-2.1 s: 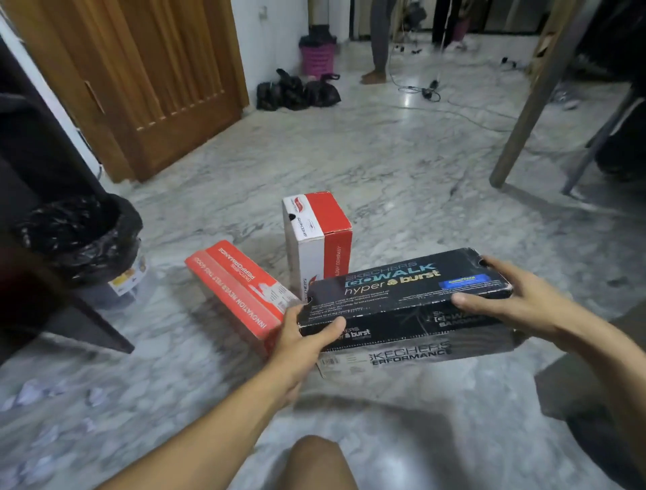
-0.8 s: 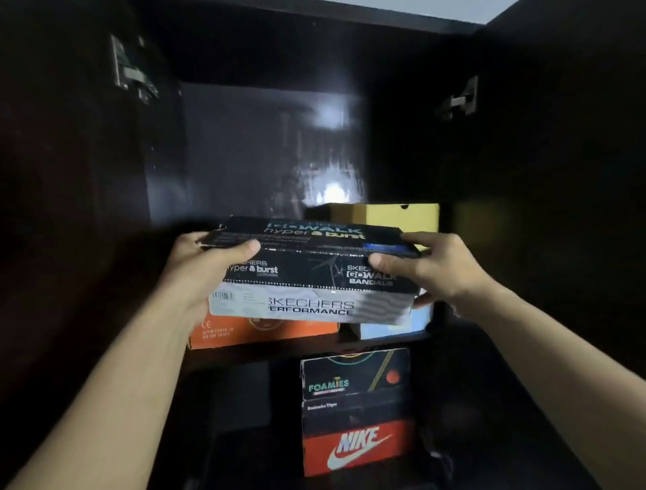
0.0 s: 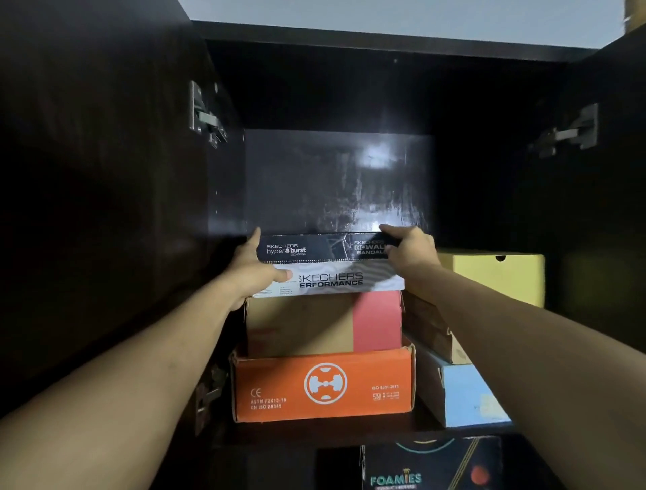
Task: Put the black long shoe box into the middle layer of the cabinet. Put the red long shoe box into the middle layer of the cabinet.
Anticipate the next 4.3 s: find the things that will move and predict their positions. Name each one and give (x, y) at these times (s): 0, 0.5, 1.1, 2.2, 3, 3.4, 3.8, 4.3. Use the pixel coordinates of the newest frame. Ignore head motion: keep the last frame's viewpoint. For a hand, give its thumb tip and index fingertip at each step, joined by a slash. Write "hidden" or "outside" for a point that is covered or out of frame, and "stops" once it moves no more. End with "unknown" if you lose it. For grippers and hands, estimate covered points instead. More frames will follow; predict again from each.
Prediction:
left hand: (291, 276)/(257, 228) (289, 285)/(252, 223) (496, 474)/(466, 428) unknown
right hand: (393, 246)/(381, 227) (396, 263)/(380, 213) (560, 397)/(556, 386) unknown

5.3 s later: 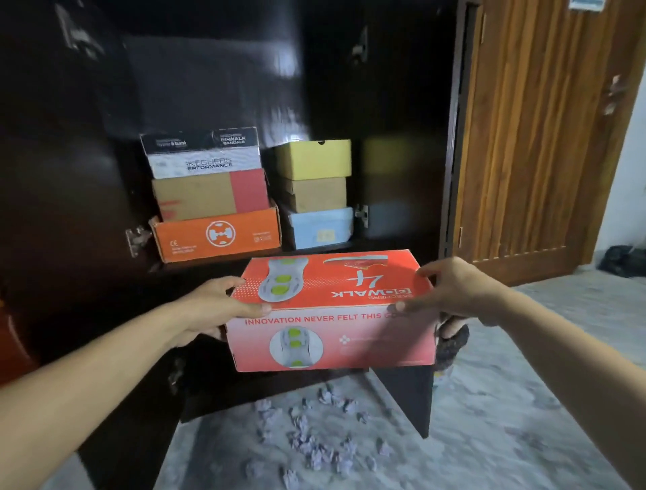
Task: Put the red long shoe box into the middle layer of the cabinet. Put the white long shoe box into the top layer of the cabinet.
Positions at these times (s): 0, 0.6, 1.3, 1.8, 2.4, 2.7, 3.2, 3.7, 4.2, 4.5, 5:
red GoWalk shoe box: (331, 311) (257, 197) (201, 85) (200, 102) stops
left hand: (271, 312)/(258, 287) (197, 201)/(179, 188) (154, 66)/(140, 68) (145, 90)/(116, 67) (161, 111)/(127, 71) (218, 136)/(205, 111) (369, 245)/(365, 230) (545, 398)/(532, 375) (613, 488)/(597, 466) outside/(611, 474) outside
right hand: (392, 314)/(416, 294) (305, 189)/(327, 165) (237, 70)/(259, 64) (232, 78)/(241, 74) (248, 92)/(256, 73) (270, 119)/(283, 105) (402, 219)/(408, 213) (633, 395)/outside outside outside outside

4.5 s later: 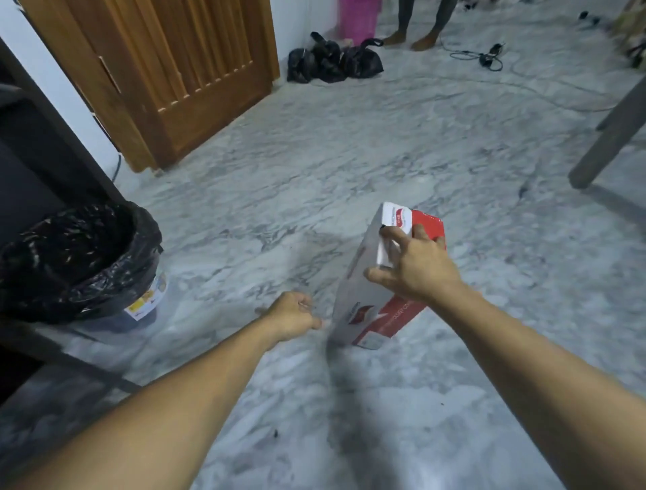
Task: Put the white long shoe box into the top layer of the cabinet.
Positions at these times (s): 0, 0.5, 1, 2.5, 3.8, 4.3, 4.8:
white and red ArchFit shoe box: (389, 278) (438, 306) (428, 319) hidden hidden hidden hidden
left hand: (325, 321)/(311, 303) (361, 324)/(361, 297) (382, 343)/(367, 297) unknown
right hand: (361, 273)/(380, 233) (503, 321)/(510, 293) (472, 350)/(499, 319) unknown

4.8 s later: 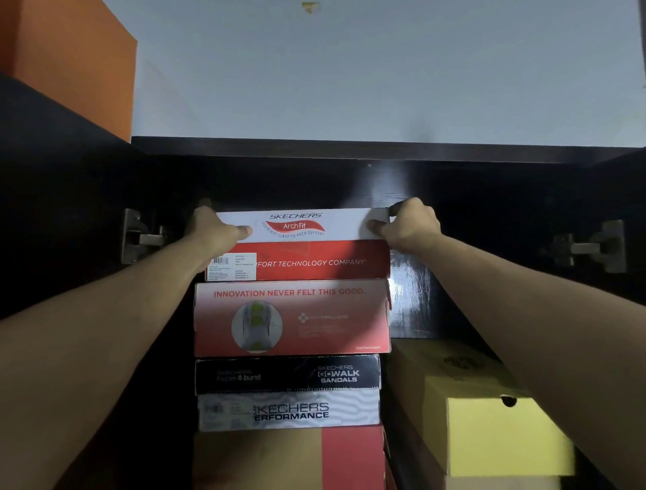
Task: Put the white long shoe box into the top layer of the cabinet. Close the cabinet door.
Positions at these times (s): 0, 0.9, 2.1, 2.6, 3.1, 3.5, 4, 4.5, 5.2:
white and red ArchFit shoe box: (298, 245) (284, 250) stops
dark wooden cabinet door: (621, 283) (621, 283) outside outside (498, 474) (492, 457) outside stops
dark wooden cabinet door: (61, 253) (61, 253) (61, 253) (61, 253) (61, 253) (61, 253) (61, 253) (61, 253) outside
left hand: (249, 233)/(208, 206) outside unknown
right hand: (367, 221)/(386, 219) outside unknown

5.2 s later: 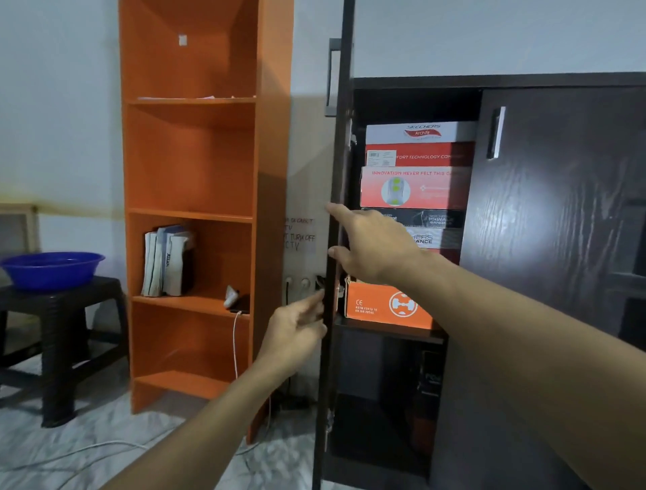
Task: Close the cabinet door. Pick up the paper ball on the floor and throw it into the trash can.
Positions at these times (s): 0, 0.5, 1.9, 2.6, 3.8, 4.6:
dark wooden cabinet door: (335, 258) (386, 263) (381, 251) (396, 429) stops
left hand: (321, 327)/(325, 292) (422, 357)/(433, 299) (425, 337)/(435, 293) (461, 449)/(466, 411) outside outside
right hand: (332, 246)/(326, 201) (451, 271)/(449, 211) (454, 271)/(461, 229) (511, 429)/(507, 393) outside outside

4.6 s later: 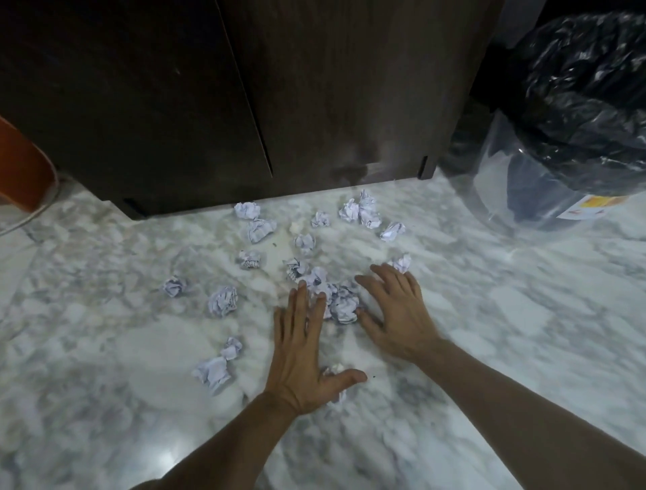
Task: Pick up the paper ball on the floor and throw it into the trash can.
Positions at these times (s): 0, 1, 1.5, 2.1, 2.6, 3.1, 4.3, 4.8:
trash can with black liner: (570, 126) (570, 126) (570, 126) (570, 126) (584, 138) (573, 156) (439, 187) (439, 187)
handful of crumpled paper balls: (313, 283) (304, 278) (332, 240) (633, 19) hidden hidden hidden hidden
handful of crumpled paper balls: (345, 305) (349, 294) (417, 227) outside hidden hidden hidden hidden
left hand: (368, 365)/(321, 292) (308, 298)/(310, 283) (342, 255)/(346, 249) outside/(645, 29) (639, 139)/(588, 109) (544, 177)/(535, 137) (252, 316)/(183, 302) (245, 281)/(196, 255)
right hand: (359, 310)/(359, 281) (354, 293)/(355, 286) (424, 226)/(422, 221) outside outside (633, 112)/(643, 175) (286, 307)/(317, 254) (254, 266)/(272, 218)

